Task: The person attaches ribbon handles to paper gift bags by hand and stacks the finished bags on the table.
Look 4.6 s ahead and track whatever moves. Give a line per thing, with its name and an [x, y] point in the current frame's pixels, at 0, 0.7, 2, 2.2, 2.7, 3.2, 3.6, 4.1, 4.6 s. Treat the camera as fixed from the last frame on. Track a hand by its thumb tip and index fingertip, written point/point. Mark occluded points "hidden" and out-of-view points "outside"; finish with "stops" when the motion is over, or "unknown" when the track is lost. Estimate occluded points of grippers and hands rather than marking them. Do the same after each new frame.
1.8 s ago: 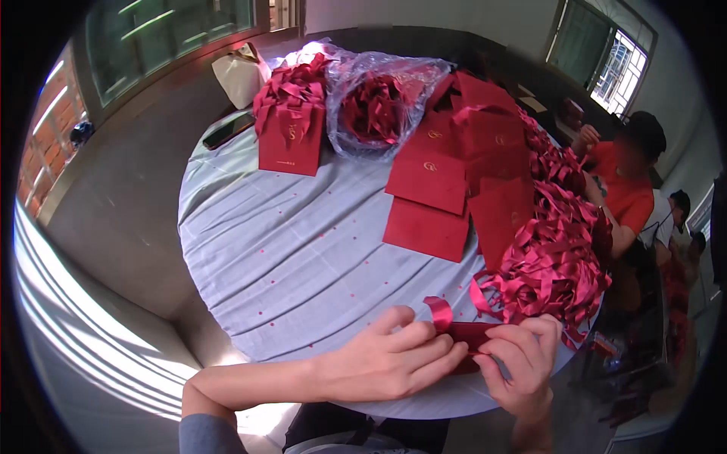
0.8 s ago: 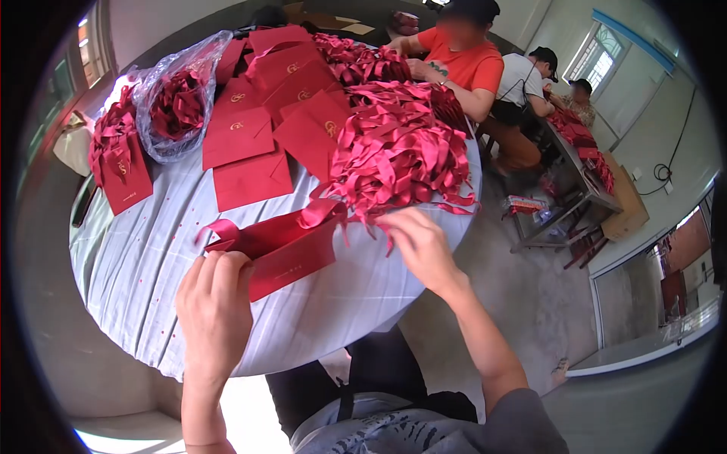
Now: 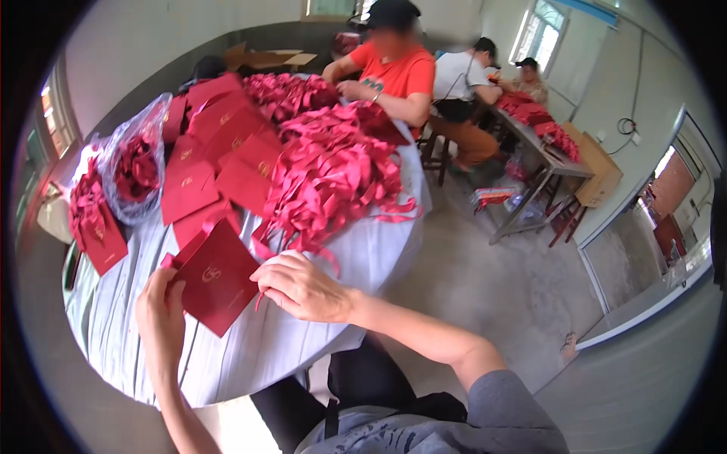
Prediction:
red paper gift bag with gold logo: [216, 279] [223, 258] [234, 283] [244, 268] [284, 272] [268, 305] [281, 304] [273, 306] [275, 306]
pink satin ribbon handle: [260, 297] [141, 319] [231, 288] [233, 292] [254, 310] [276, 327] [281, 336] [227, 277] [213, 275]
left hand: [175, 283]/[171, 276] [176, 268]/[168, 262] [199, 281]/[202, 275] [211, 286]/[207, 273] [230, 293]/[232, 278] [234, 303]/[226, 282] [231, 311]/[224, 292] [235, 309]/[234, 286] [246, 312]/[238, 291]
right hand: [267, 295]/[265, 288] [157, 324]/[149, 306] [214, 281]/[220, 277] [222, 286]/[227, 285] [243, 286]/[250, 281] [249, 289]/[258, 286] [240, 296]/[251, 288] [215, 260]/[222, 258] [181, 241]/[192, 242]

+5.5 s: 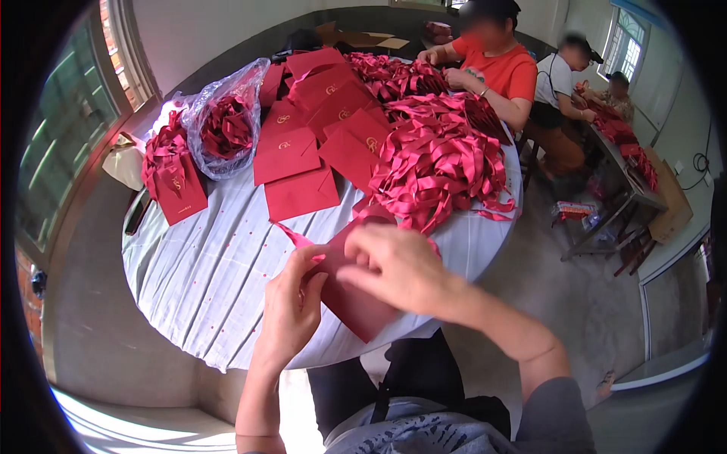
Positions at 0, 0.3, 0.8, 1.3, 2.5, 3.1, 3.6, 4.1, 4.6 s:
red paper gift bag with gold logo: [361, 286] [364, 279] [379, 278] [329, 277] [349, 292] [353, 290] [380, 282] [380, 293] [391, 290]
pink satin ribbon handle: [316, 257] [357, 269] [344, 267] [341, 263] [361, 313] [373, 312] [387, 316] [389, 309] [397, 308]
left hand: [320, 277]/[321, 247] [324, 278]/[328, 256] [332, 273]/[333, 265] [281, 255]/[282, 249] [340, 253]/[348, 236] [348, 257]/[356, 239] [367, 266]/[376, 247] [377, 261]/[389, 244] [382, 266]/[396, 247]
right hand: [348, 270]/[357, 255] [350, 275]/[349, 263] [348, 272]/[354, 276] [403, 277]/[394, 272] [372, 266]/[377, 268] [377, 262]/[382, 269] [388, 265]/[389, 268] [389, 262]/[394, 262] [393, 259]/[400, 260]

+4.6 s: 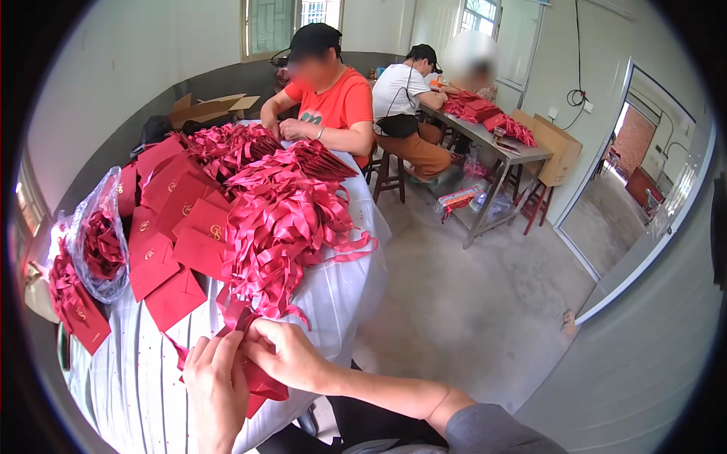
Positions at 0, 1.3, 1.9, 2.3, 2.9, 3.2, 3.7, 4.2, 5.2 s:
pink satin ribbon handle: [268, 386] [229, 328] [230, 309] [233, 324] [223, 306] [221, 308] [230, 310] [222, 336] [226, 359]
left hand: [233, 357]/[236, 338] [231, 355]/[228, 348] [245, 366]/[234, 357] [245, 365]/[237, 354] [246, 367]/[241, 357] [245, 367]/[240, 359] [225, 359]/[223, 343] [216, 366]/[206, 358] [221, 355]/[218, 359]
right hand: [246, 346]/[253, 344] [216, 310]/[223, 312] [221, 230]/[217, 257] [238, 319]/[247, 337] [208, 272]/[200, 265] [207, 268]/[200, 232] [219, 325]/[207, 315] [207, 319]/[211, 326] [210, 327]/[226, 334]

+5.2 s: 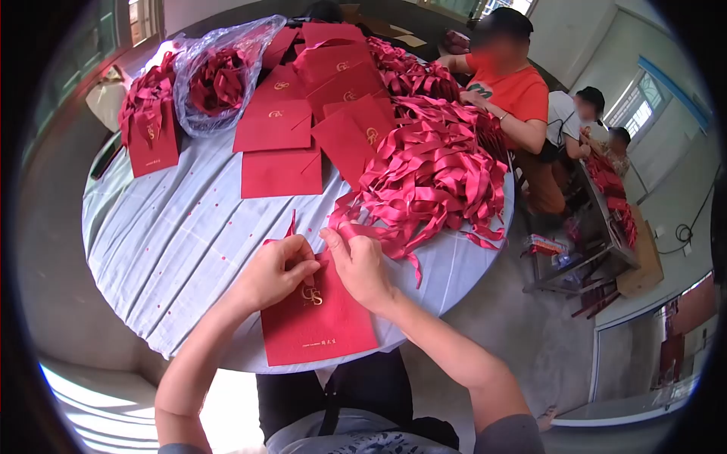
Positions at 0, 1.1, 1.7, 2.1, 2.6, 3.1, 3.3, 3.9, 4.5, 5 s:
red paper gift bag with gold logo: [318, 306] [310, 310] [305, 311] [306, 314] [309, 324] [312, 334] [311, 334] [316, 322] [320, 325] [323, 320]
pink satin ribbon handle: [318, 270] [304, 281] [301, 266] [300, 270] [306, 278] [310, 290] [306, 292] [292, 283] [300, 281] [299, 275]
left hand: [314, 262]/[306, 264] [279, 230]/[252, 245] [257, 228]/[248, 227] [237, 224]/[250, 266] [286, 262]/[291, 258] [292, 276]/[297, 269] [288, 276]/[295, 269] [274, 276]/[279, 268] [293, 293]/[284, 267] [296, 290]/[297, 270]
right hand: [327, 229]/[333, 243] [327, 234]/[331, 241] [321, 242]/[326, 245] [321, 240]/[326, 247] [346, 214]/[338, 229] [377, 201]/[354, 218] [371, 201]/[349, 216] [341, 224]/[324, 238] [324, 241]/[309, 259] [309, 252]/[305, 241]

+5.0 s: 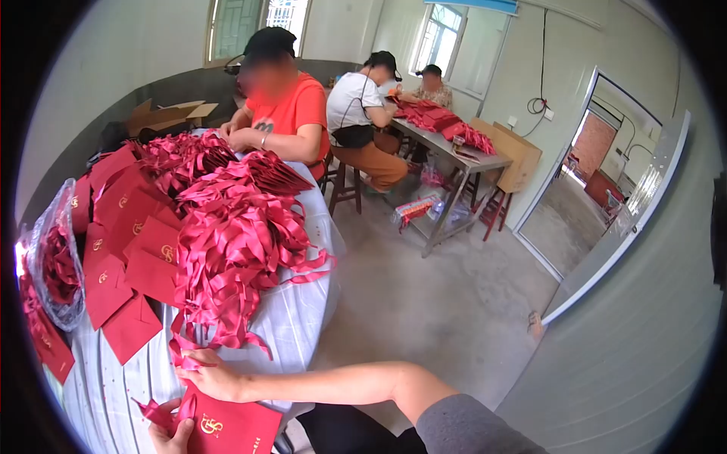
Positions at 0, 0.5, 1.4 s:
right hand: [185, 379]/[178, 372] [175, 363]/[179, 368] [178, 359]/[176, 362]

